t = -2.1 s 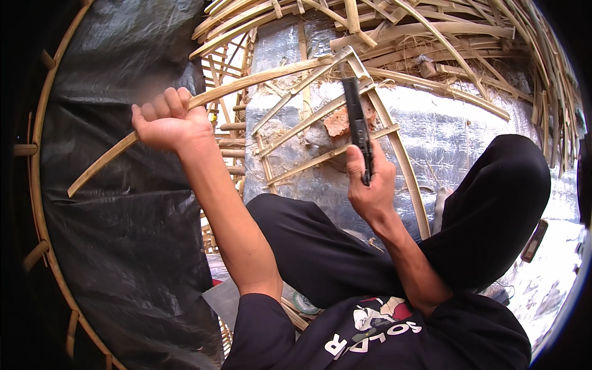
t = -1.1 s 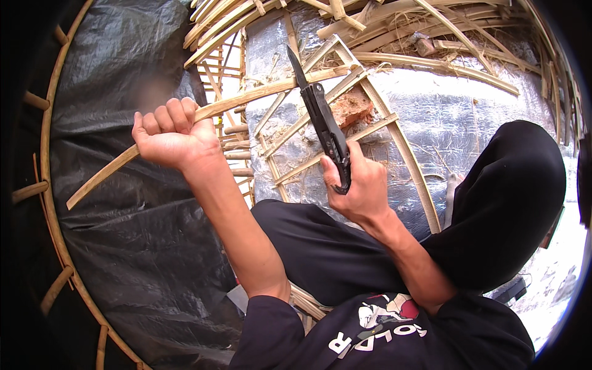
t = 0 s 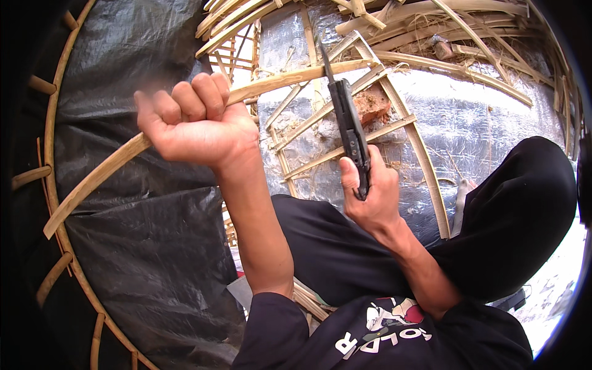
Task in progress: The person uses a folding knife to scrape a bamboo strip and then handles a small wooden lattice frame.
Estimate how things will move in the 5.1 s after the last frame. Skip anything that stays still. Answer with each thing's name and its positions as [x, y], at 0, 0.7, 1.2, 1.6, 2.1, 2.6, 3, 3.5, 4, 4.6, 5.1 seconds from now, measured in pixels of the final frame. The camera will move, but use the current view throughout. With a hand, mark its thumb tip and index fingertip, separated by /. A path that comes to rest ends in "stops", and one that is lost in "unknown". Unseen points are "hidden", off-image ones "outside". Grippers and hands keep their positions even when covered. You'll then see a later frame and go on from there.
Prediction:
long flat bamboo strip: [235, 95] [199, 112] [190, 110] [191, 108] [192, 107] [221, 101] [219, 104] [207, 108] [190, 123] [207, 98] [236, 102]
black folding knife: [346, 115] [351, 119] [334, 124] [345, 120] [339, 124] [343, 118] [339, 116] [365, 110] [362, 123] stops
left hand: [145, 92]/[176, 127] [126, 135]/[148, 154] [114, 146]/[140, 164] [114, 146]/[139, 166] [110, 145]/[138, 167] [129, 116]/[155, 145] [131, 120]/[148, 150] [113, 139]/[131, 165] [114, 145]/[137, 169] [147, 82]/[188, 91] [134, 99]/[173, 109]
right hand: [341, 163]/[354, 160] [347, 153]/[354, 156] [336, 175]/[347, 167] [343, 169]/[355, 162] [339, 175]/[348, 170] [344, 172]/[355, 165] [341, 170]/[356, 161] [357, 155]/[371, 155] [355, 154]/[359, 162] [353, 158]/[356, 173] [356, 155]/[358, 173]

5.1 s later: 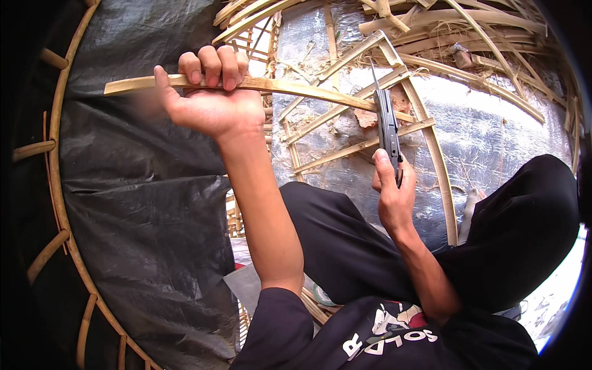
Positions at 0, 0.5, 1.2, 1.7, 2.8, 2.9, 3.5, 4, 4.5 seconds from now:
long flat bamboo strip: [263, 84] [247, 90] [257, 93] [258, 90] [260, 88] [262, 87] [259, 90] [256, 88] [261, 83]
black folding knife: [387, 122] [378, 120] [374, 125] [376, 132] [367, 140] [368, 139] [370, 121] [378, 126] [377, 131]
left hand: [155, 69]/[195, 84] [134, 102]/[179, 105] [128, 121]/[177, 109] [119, 118]/[172, 102] [117, 121]/[172, 102] [116, 120]/[172, 100] [114, 135]/[177, 105] [116, 127]/[173, 100] [112, 125]/[174, 96]
right hand: [377, 153]/[377, 171] [392, 149]/[369, 165] [389, 155]/[371, 159] [375, 153]/[364, 151] [363, 162]/[349, 174] [364, 161]/[350, 173] [371, 137]/[355, 153] [378, 141]/[364, 153] [377, 145]/[362, 160]

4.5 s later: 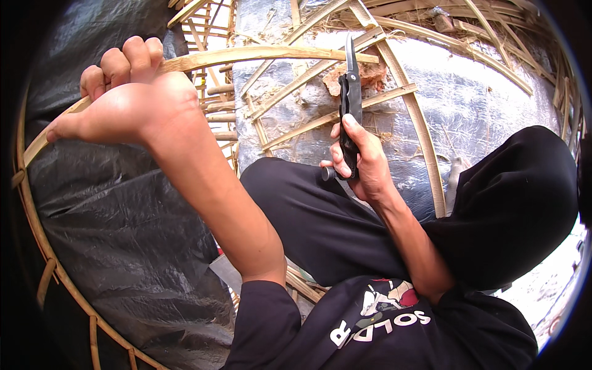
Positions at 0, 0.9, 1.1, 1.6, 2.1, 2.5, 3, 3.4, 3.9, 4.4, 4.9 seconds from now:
long flat bamboo strip: [205, 59] [208, 54] [204, 56] [197, 63] [199, 50] [199, 43] [195, 53] [192, 61] [201, 61] [213, 55] [211, 62]
black folding knife: [351, 100] [354, 98] [352, 96] [351, 87] [354, 92] [356, 100] [351, 90] [339, 90] [350, 95] [345, 102] [345, 101]
left hand: [50, 153]/[105, 98] [52, 141]/[108, 88] [51, 143]/[108, 89] [53, 151]/[109, 93] [48, 135]/[107, 77] [44, 127]/[105, 66] [48, 139]/[109, 78] [47, 155]/[108, 92] [52, 158]/[109, 95] [48, 146]/[106, 93] [53, 153]/[108, 100]
right hand: [352, 117]/[334, 133] [356, 115]/[338, 134] [357, 111]/[337, 129] [356, 100]/[338, 118] [359, 107]/[340, 126] [362, 117]/[343, 137] [357, 104]/[337, 125] [345, 104]/[327, 129] [349, 110]/[335, 127] [343, 115]/[325, 137] [346, 114]/[329, 133]

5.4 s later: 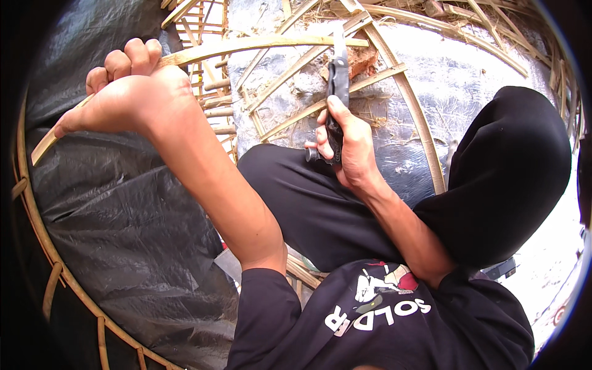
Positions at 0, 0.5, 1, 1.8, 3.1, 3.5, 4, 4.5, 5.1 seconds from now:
long flat bamboo strip: [202, 53] [202, 57] [203, 56] [198, 59] [204, 62] [204, 60] [196, 64] [200, 62] [204, 59]
black folding knife: [339, 87] [342, 86] [335, 92] [347, 87] [319, 93] [319, 90] [324, 88] [296, 82] [290, 80]
left hand: [55, 144]/[106, 95] [57, 147]/[106, 99] [55, 156]/[101, 104] [57, 150]/[101, 104] [57, 150]/[100, 107] [58, 148]/[100, 104] [59, 152]/[102, 108] [53, 156]/[98, 112] [41, 165]/[90, 113]
right hand: [335, 101]/[318, 121] [334, 100]/[318, 118] [331, 105]/[316, 124] [335, 102]/[319, 122] [318, 111]/[308, 132] [312, 112]/[307, 131] [314, 108]/[309, 124] [316, 116]/[322, 85] [316, 119]/[323, 87]

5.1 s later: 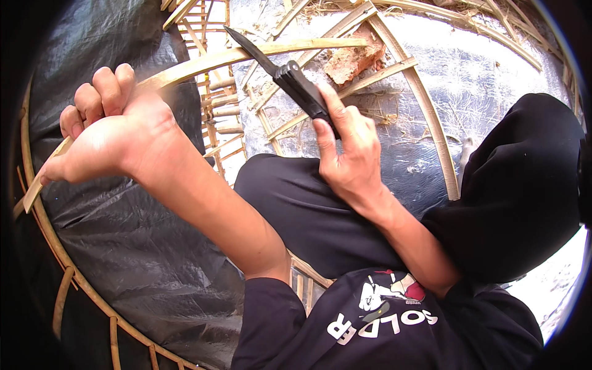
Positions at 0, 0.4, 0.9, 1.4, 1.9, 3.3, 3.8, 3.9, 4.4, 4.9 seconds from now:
long flat bamboo strip: [196, 67] [189, 70] [189, 68] [197, 63] [174, 79] outside outside outside outside [100, 35]
black folding knife: [290, 81] [284, 88] [299, 82] [348, 70] [339, 69] [374, 46] [364, 67] [371, 71] [341, 66] [347, 84]
right hand: [320, 123]/[326, 88] [313, 131]/[324, 92] [327, 120]/[336, 88] [345, 105]/[354, 86] [341, 104]/[347, 95] [371, 104]/[377, 81] [368, 111]/[370, 98] [374, 113]/[373, 104] [341, 120]/[348, 116] [337, 137]/[347, 134]

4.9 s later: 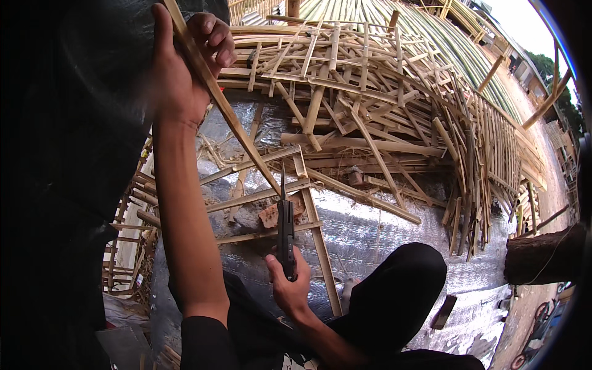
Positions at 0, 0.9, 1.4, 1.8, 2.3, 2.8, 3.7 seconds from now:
long flat bamboo strip: [216, 94] [239, 99] [242, 114] [244, 110] [261, 108] [255, 108] [243, 119]
black folding knife: [286, 224] [287, 220] [272, 219] [276, 219] [287, 219] [283, 220] [279, 214]
left hand: [165, 3]/[213, 34] outside/[208, 29] outside/[202, 33] outside/[205, 33] outside/[233, 28] outside/[223, 24] outside/[200, 37]
right hand: [269, 255]/[275, 254] [277, 253]/[283, 250] [263, 251]/[267, 254] [273, 248]/[272, 252] [280, 243]/[275, 250] [277, 243]/[274, 250] [271, 245]/[270, 248]

